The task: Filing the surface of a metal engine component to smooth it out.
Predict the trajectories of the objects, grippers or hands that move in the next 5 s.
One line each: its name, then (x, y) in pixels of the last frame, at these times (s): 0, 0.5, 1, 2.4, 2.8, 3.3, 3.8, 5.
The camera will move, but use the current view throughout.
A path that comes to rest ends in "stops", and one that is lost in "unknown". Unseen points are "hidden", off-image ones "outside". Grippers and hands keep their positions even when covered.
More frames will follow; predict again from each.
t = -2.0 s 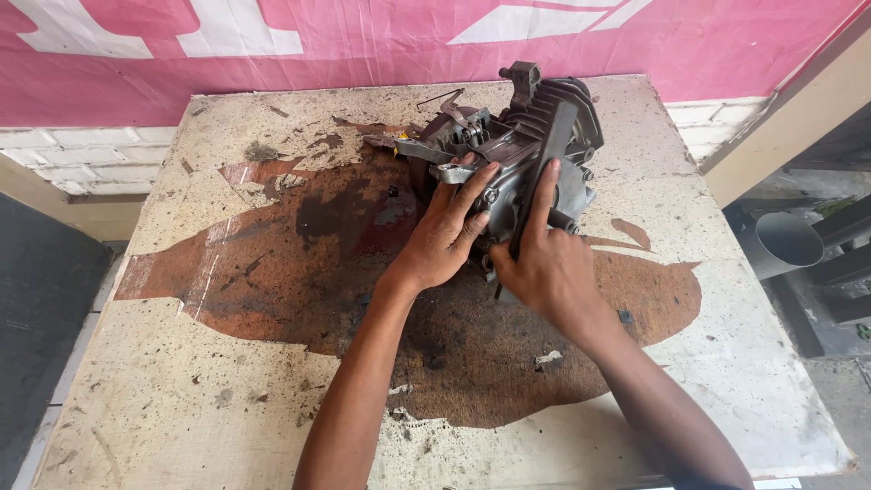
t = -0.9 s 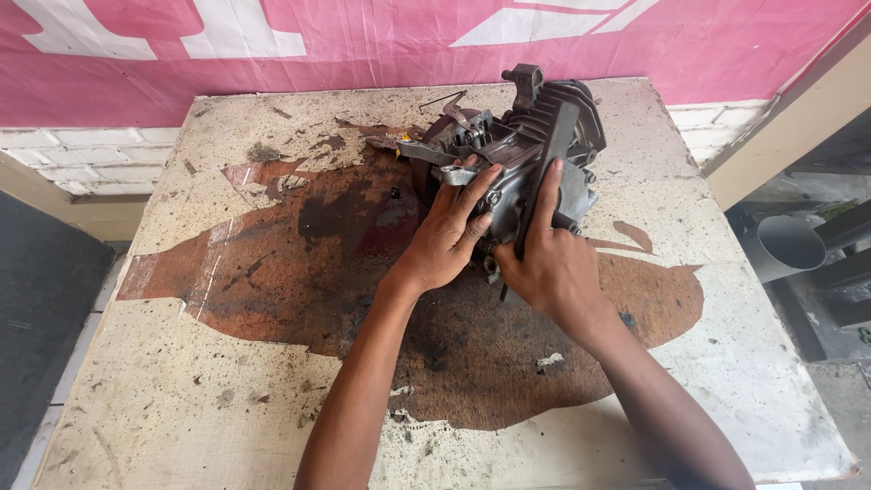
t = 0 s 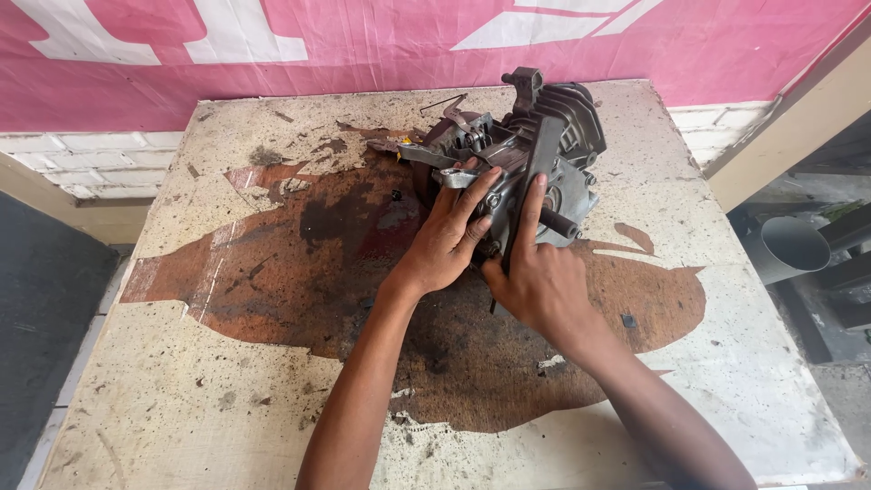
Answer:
flat dark metal file: (528, 197) (535, 192) (541, 188) (543, 186) (537, 192) (529, 197) (545, 185) (534, 193)

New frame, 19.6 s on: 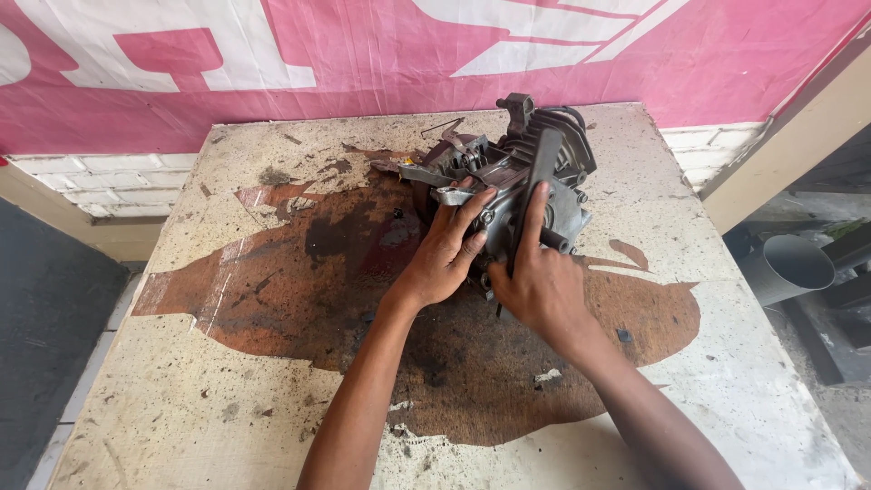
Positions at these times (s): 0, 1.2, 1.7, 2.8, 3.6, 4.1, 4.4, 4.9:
flat dark metal file: (531, 208) (515, 219) (535, 207) (537, 205) (531, 211) (518, 216) (518, 220) (532, 209)

